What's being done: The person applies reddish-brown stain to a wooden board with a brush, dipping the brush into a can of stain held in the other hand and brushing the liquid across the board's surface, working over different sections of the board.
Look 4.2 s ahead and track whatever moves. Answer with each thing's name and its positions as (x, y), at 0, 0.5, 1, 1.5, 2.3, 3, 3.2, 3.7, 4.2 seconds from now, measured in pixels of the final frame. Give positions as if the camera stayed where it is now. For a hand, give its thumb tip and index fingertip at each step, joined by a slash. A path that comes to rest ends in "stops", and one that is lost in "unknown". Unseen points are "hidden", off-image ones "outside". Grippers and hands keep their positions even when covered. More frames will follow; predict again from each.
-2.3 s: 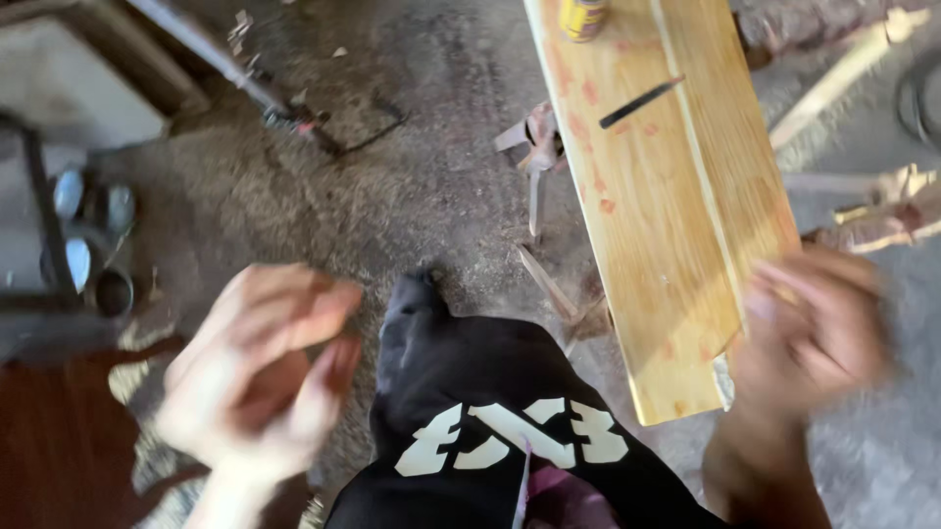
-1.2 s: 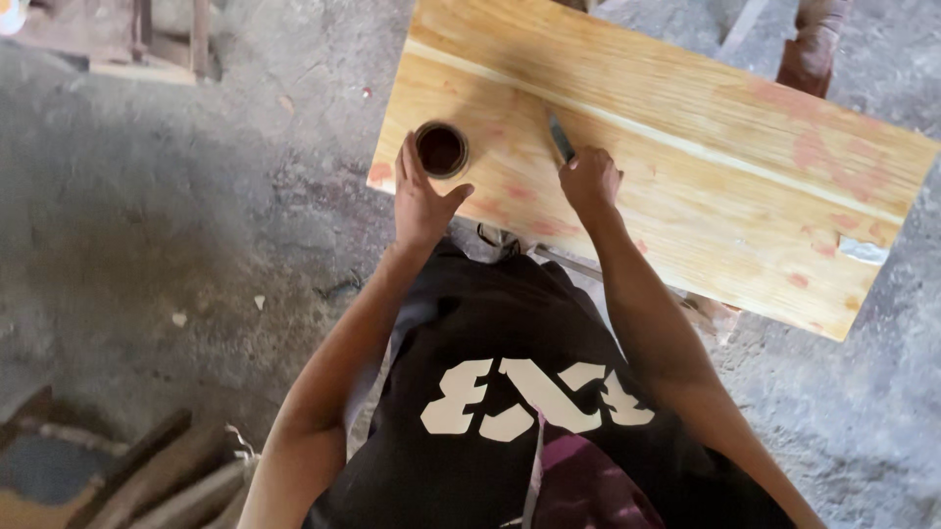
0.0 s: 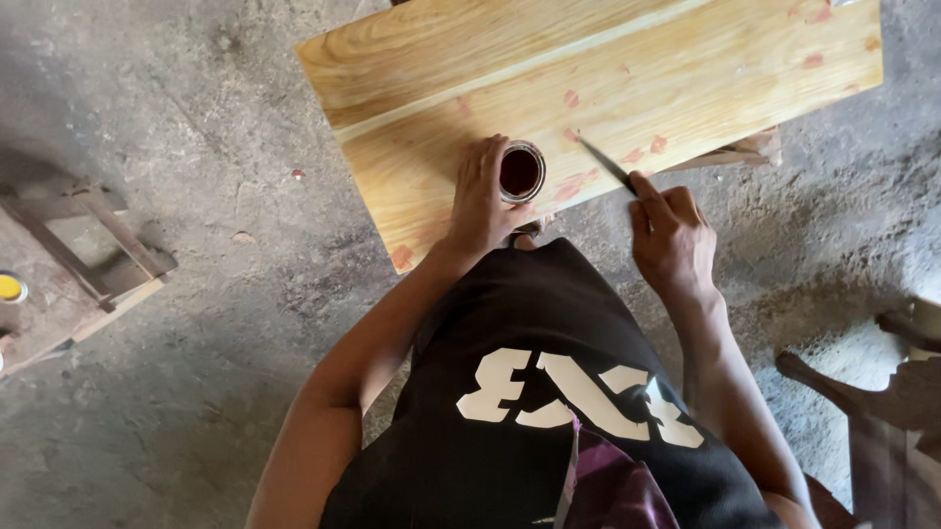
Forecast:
small open can of reddish-brown stain: (518, 170) (550, 188) (580, 180) (570, 132) stops
thin black-handled applicator knife: (619, 173) (622, 201) (625, 226) (728, 181) (692, 161) (709, 171) (696, 183) (706, 177) (709, 186)
left hand: (538, 192)/(514, 117) (570, 212)/(567, 146) (596, 204)/(594, 133) (614, 151)/(596, 69) (604, 121)/(583, 95) (612, 108)/(597, 96) (611, 109)/(594, 100) (611, 106)/(598, 96) (613, 109)/(602, 100)
right hand: (633, 202)/(634, 175) (576, 189)/(576, 196) (647, 237)/(644, 228) (725, 196)/(726, 178) (691, 162)/(685, 141) (704, 176)/(693, 164) (699, 188)/(692, 172) stops

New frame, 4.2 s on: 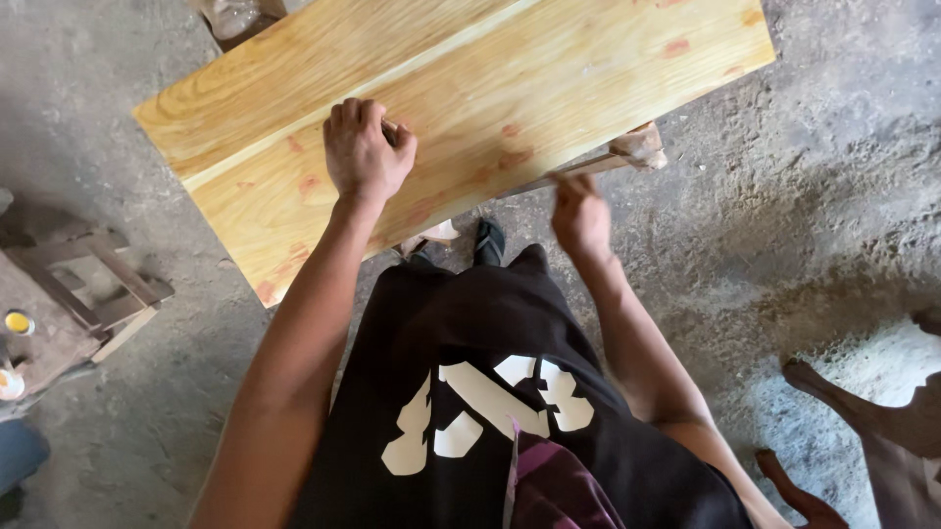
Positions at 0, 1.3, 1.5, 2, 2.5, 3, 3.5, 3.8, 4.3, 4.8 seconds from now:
thin black-handled applicator knife: (556, 178) (604, 167) (588, 174) (617, 152) (586, 171) (560, 104) (511, 125) (511, 126) (504, 104) (499, 65)
right hand: (558, 180)/(545, 165) (608, 169)/(597, 151) (602, 180)/(593, 159) (620, 165)/(610, 146) (592, 168)/(582, 150) (563, 106)/(554, 84) (516, 120)/(502, 101) (525, 121)/(511, 110) (521, 97)/(503, 83) (496, 63)/(483, 50)

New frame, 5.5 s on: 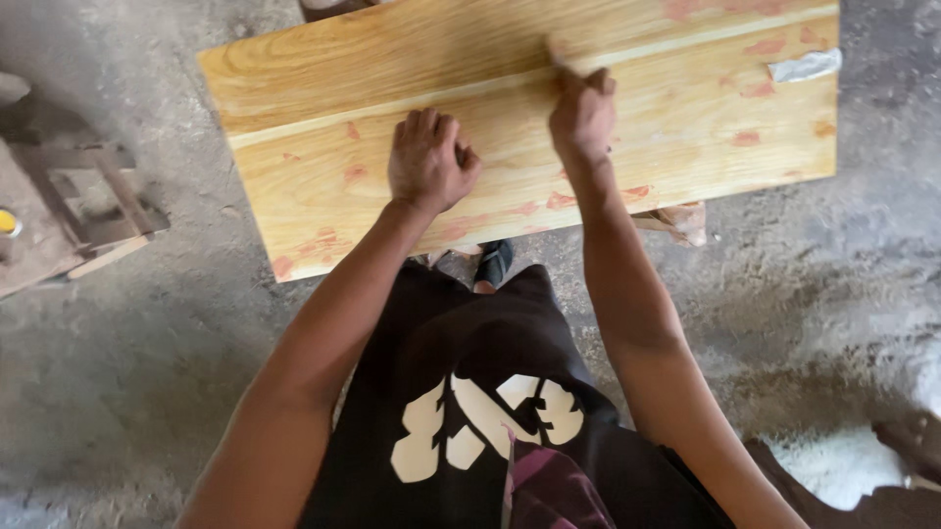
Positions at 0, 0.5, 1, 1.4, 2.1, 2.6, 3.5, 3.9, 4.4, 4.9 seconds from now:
small open can of reddish-brown stain: (457, 150) (455, 149) (452, 153) (455, 166) (530, 170) (539, 168) (572, 150) (572, 153) (576, 149) (931, 399)
thin black-handled applicator knife: (562, 66) (595, 194) (633, 290) (619, 330) (688, 244) (682, 223) (699, 218) (686, 213) (689, 213) (698, 219)
left hand: (475, 134)/(458, 127) (472, 139)/(462, 129) (477, 155)/(464, 122) (472, 179)/(472, 148) (553, 173)/(550, 128) (556, 177)/(558, 128) (586, 161)/(577, 131) (589, 159)/(579, 137) (593, 157)/(582, 131) (678, 462)/(774, 169)
right hand: (561, 57)/(544, 45) (601, 199)/(595, 179) (634, 306)/(642, 287) (617, 341)/(625, 331) (694, 257)/(693, 238) (690, 236)/(688, 218) (708, 231)/(704, 216) (696, 227)/(693, 211) (699, 227)/(695, 210) (707, 235)/(704, 219)

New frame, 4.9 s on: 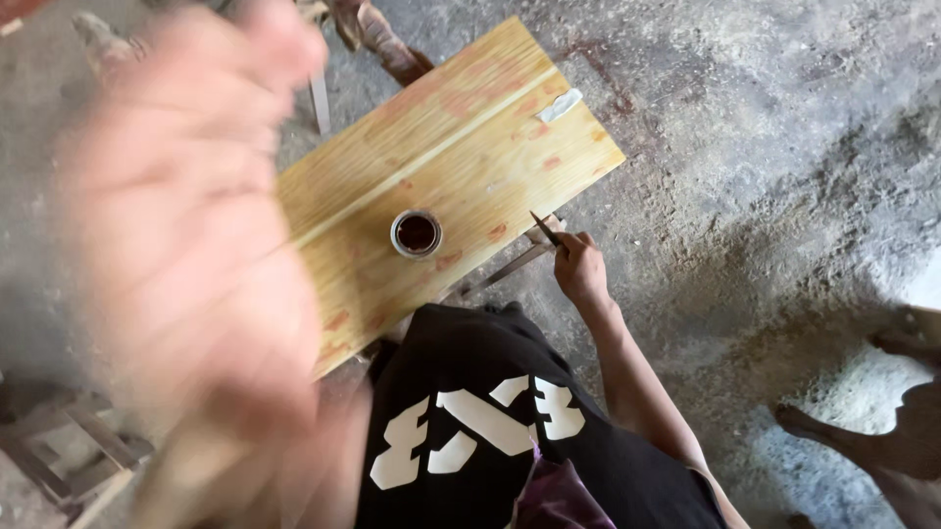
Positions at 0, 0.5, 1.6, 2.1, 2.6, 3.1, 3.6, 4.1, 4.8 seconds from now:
small open can of reddish-brown stain: (416, 234) (416, 234) (430, 222) stops
thin black-handled applicator knife: (548, 232) (542, 225) (545, 224) (522, 247) (543, 244) (547, 222) (556, 209) (547, 194) (499, 115)
left hand: (300, 312)/(204, 168) (257, 359)/(40, 114) (452, 228)/(415, 185) (452, 228)/(425, 186) (453, 227)/(426, 184) (443, 214)/(424, 200) stops
right hand: (561, 241)/(554, 230) (556, 236)/(550, 226) (553, 236)/(545, 211) (538, 240)/(523, 232) (549, 235)/(534, 224) (561, 216)/(543, 203) (570, 208)/(549, 196) (555, 196)/(543, 182) (509, 124)/(486, 95)

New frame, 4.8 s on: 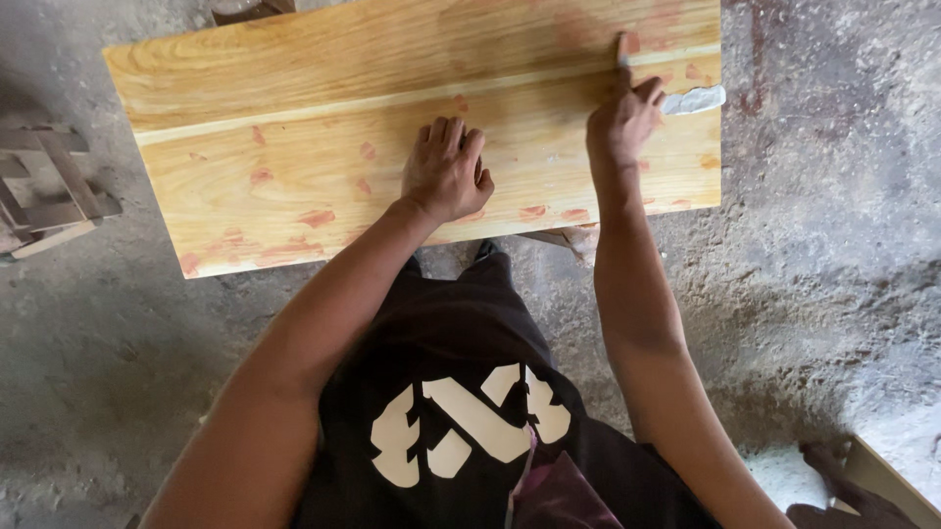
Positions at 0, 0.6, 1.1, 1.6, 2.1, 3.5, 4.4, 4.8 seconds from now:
small open can of reddish-brown stain: (475, 169) (475, 165) (474, 156) (472, 142) (448, 171) (224, 213) outside outside
thin black-handled applicator knife: (623, 63) (562, 144) (563, 153) (580, 227) (580, 227) (335, 229) (86, 97) outside
left hand: (491, 164)/(482, 136) (491, 164)/(482, 132) (487, 159)/(477, 128) (483, 146)/(474, 112) (448, 199)/(450, 127) (247, 245)/(210, 193) outside outside
right hand: (628, 83)/(623, 26) (567, 146)/(556, 115) (565, 165)/(554, 137) (588, 237)/(582, 214) (587, 243)/(585, 222) (348, 252)/(342, 230) (100, 123)/(90, 97) (50, 2)/outside

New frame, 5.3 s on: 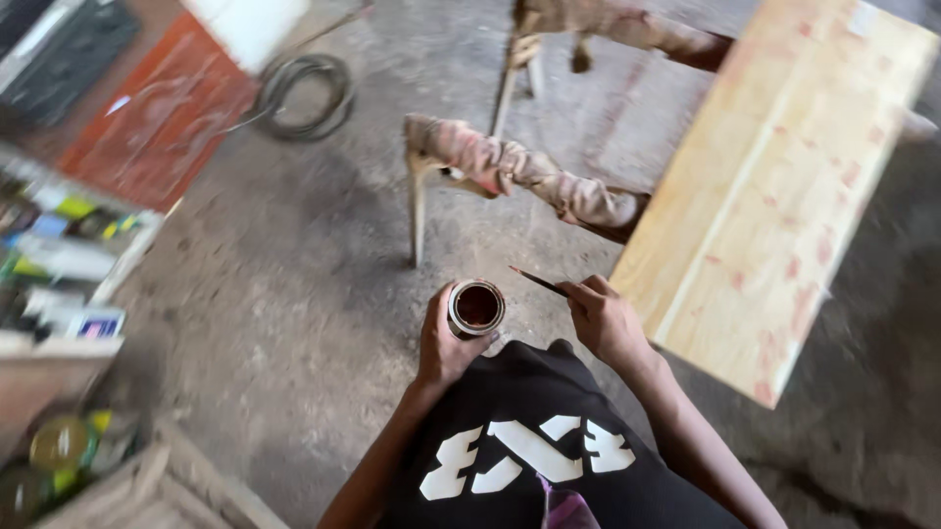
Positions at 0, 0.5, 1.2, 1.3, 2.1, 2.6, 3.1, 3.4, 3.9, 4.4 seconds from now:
small open can of reddish-brown stain: (476, 309) (522, 306) (591, 299) (589, 290) (607, 313) stops
thin black-handled applicator knife: (547, 285) (582, 338) (615, 312) (664, 322) (667, 291) (683, 286) (669, 283) (661, 283) (681, 296) (687, 322)
left hand: (496, 333)/(453, 280) (516, 342)/(519, 270) (590, 326)/(596, 263) (586, 320)/(588, 256) (608, 349)/(605, 276) (612, 345)/(611, 280) (614, 340)/(612, 276) (612, 340)/(610, 276) (617, 344)/(620, 275) (609, 337)/(618, 279)
right hand: (572, 302)/(558, 285) (608, 368)/(600, 347) (636, 336)/(638, 322) (692, 347)/(689, 334) (687, 307)/(676, 291) (693, 303)/(684, 283) (684, 299)/(671, 281) (678, 294)/(666, 284) (703, 313)/(689, 301) (703, 332)/(690, 321)

